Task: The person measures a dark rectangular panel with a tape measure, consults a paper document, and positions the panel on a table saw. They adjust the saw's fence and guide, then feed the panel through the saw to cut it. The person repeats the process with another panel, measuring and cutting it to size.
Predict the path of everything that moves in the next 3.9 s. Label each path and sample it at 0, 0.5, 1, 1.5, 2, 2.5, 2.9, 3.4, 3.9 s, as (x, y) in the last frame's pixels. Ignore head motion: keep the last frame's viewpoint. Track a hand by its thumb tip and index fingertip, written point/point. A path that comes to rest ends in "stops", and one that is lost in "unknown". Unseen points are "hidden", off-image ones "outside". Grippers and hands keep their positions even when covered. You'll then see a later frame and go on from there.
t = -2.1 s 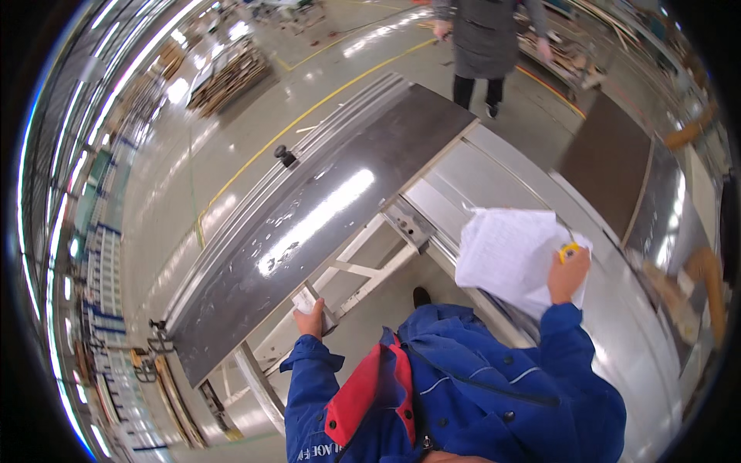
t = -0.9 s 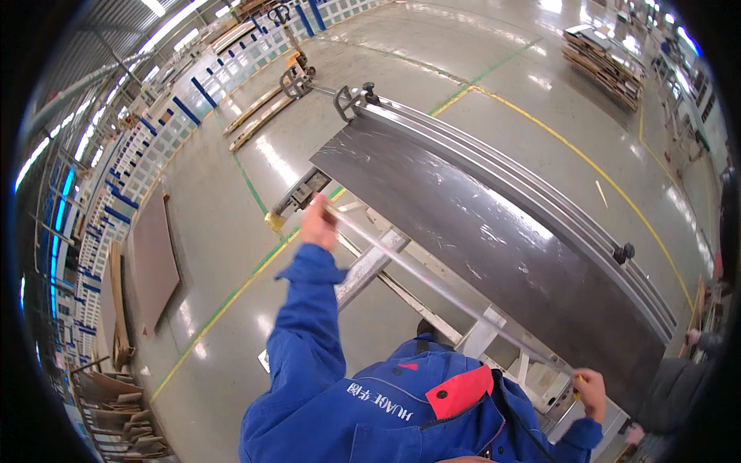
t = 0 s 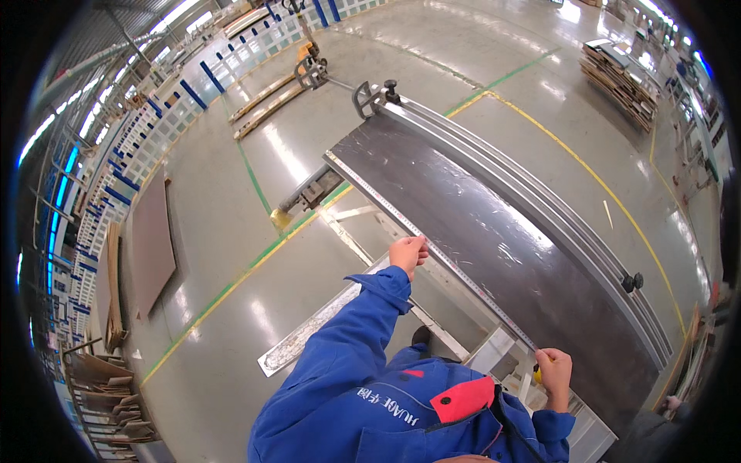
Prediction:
long dark panel: (504, 245) (504, 245) (504, 245) (504, 245) (504, 245) (571, 320) (553, 317) (554, 333) (648, 448)
yellow tape measure: (540, 373) (607, 414) (626, 438) (625, 436) (551, 453) (494, 439) (482, 424) (453, 445) outside
left hand: (422, 236)/(423, 242) (452, 298)/(449, 277) (452, 297)/(449, 266) (443, 286)/(439, 259) (443, 233)/(447, 239) (468, 301)/(498, 284) (470, 302)/(495, 299) (467, 318)/(498, 309) (542, 366)/(556, 316)
right hand: (540, 354)/(541, 356) (602, 410)/(602, 409) (621, 431)/(621, 434) (623, 431)/(623, 433) (548, 450)/(545, 451) (508, 424)/(492, 428) (500, 412)/(483, 415) (475, 437)/(463, 442) (457, 456)/(457, 455)

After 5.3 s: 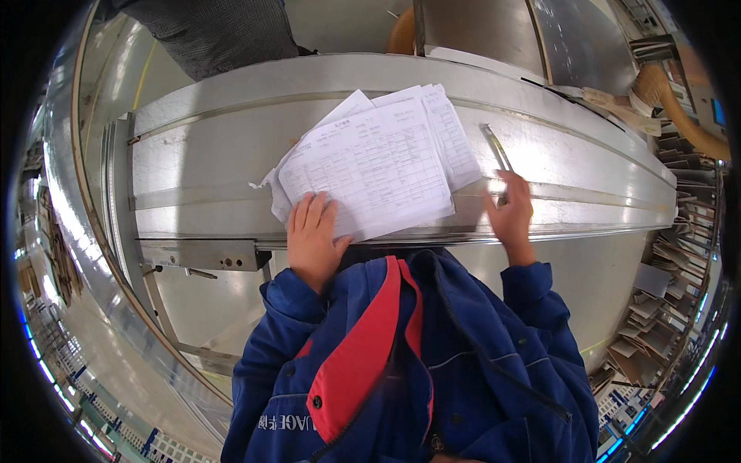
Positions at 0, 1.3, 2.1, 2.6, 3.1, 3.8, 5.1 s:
yellow tape measure: (502, 199) (520, 207) (520, 207) (520, 207) (508, 195) (454, 192) (454, 181)
stack of white papers: (370, 164) (371, 171) (373, 165) (375, 166) (377, 158) (412, 161) (408, 169)
short glossy dark panel: (579, 44) (579, 44) (579, 44) (579, 44) (579, 44) (579, 44) (526, 20)
left hand: (346, 238)/(334, 203) (246, 200)/(240, 192) (293, 187)/(273, 169) (285, 185)/(265, 165) (301, 167)/(295, 149) (354, 150)/(339, 118) (393, 89)/(376, 56)
right hand: (485, 192)/(498, 174) (439, 212)/(435, 187) (437, 208)/(433, 196) (459, 197)/(464, 179) (489, 190)/(506, 181) (443, 175)/(476, 153) (547, 23)/(560, 27)

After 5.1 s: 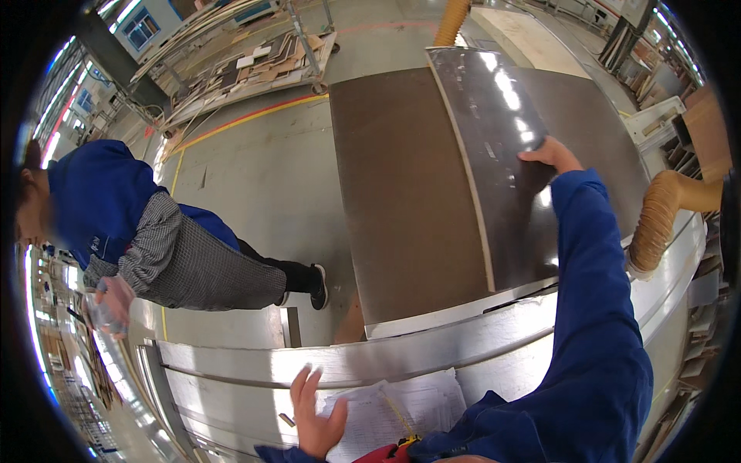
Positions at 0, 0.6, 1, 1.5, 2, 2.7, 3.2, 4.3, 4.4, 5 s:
yellow tape measure: (409, 441) (409, 441) (409, 441) (409, 441) (409, 441) (409, 441) (409, 441) (376, 393) (388, 398) (543, 347)
stack of white papers: (394, 414) (394, 414) (394, 414) (394, 414) (394, 414) (394, 414) (394, 414) (387, 384) (399, 387) (558, 341)
short glossy dark panel: (498, 162) (419, 173) (369, 350) outside hidden outside outside hidden hidden hidden
left hand: (342, 398)/(318, 374) (328, 265)/(330, 266) (293, 450)/(269, 433) outside unknown
right hand: (521, 157)/(537, 146) (447, 169)/(480, 170) (443, 216)/(434, 230) (445, 406)/(414, 356) outside outside (503, 440)/(504, 435) (552, 435)/(549, 435) (551, 435)/(548, 435) (573, 430)/(569, 431)

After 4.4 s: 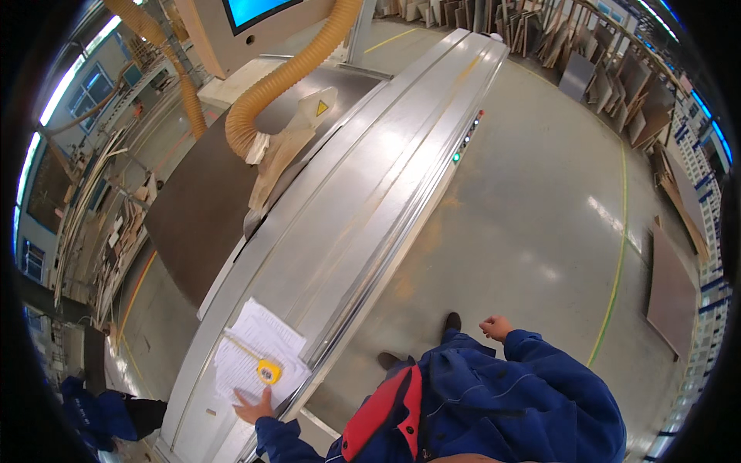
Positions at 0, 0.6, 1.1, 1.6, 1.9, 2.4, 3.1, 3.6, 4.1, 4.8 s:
yellow tape measure: (269, 372) (335, 265) (389, 156) (441, 95) (453, 79) (465, 68) (467, 61) stops
stack of white papers: (259, 357) (321, 257) (377, 156) (430, 96) (443, 78) (455, 66) stops
left hand: (267, 390)/(234, 389) (327, 291)/(286, 297) (383, 175)/(345, 183) (432, 104)/(402, 103) (445, 86)/(418, 83) (439, 57)/(424, 52) (444, 45)/(434, 47) (446, 44)/(441, 48) (454, 40)/(452, 43) (457, 38)/(454, 42)
right hand: (481, 323)/(483, 325) (519, 300)/(518, 304) (541, 293)/(539, 299) (554, 261)/(554, 266) (542, 236)/(543, 239) (563, 116)/(562, 119) (556, 107)/(558, 111) (520, 45)/(521, 46) (476, 41)/(475, 42) outside

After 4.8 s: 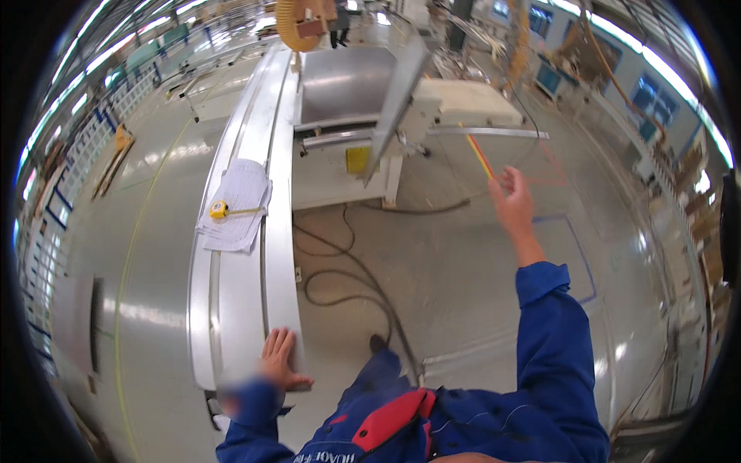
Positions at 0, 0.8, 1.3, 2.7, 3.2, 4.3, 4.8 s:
aluminium saw rip fence: (394, 106) (375, 89) (373, 134) (382, 137) (382, 135) (387, 168) (387, 168)
left hand: (310, 381)/(289, 332) (393, 233)/(363, 218) (405, 221)/(384, 229) (419, 217)/(394, 216) (421, 213)/(395, 212) (470, 221)/(463, 242) (511, 309)/(512, 318)
right hand: (491, 189)/(506, 175) (362, 14)/(375, 10) (401, 64)/(402, 61) (397, 107)/(402, 98) (397, 106)/(400, 98) (419, 161)/(403, 162) (442, 224)/(432, 224)

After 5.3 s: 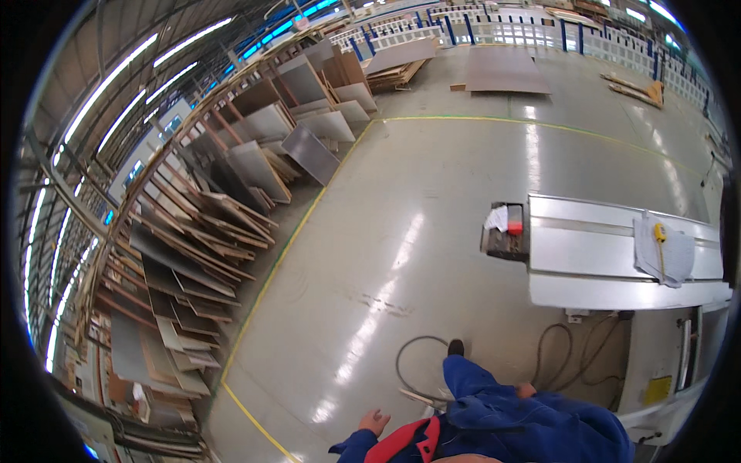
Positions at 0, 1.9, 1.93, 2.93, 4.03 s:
grey-brown rectangular panel: (310, 154) (310, 154) (310, 154) (329, 142) (445, 129)
left hand: (389, 417)/(377, 411) (285, 157)/(280, 161) (285, 154)/(280, 157) (319, 139)/(322, 140) (437, 94)/(438, 95)
right hand: (503, 390)/(504, 393) (363, 156)/(365, 159) (362, 165)/(365, 168) (313, 212)/(313, 218) (429, 125)/(432, 126)

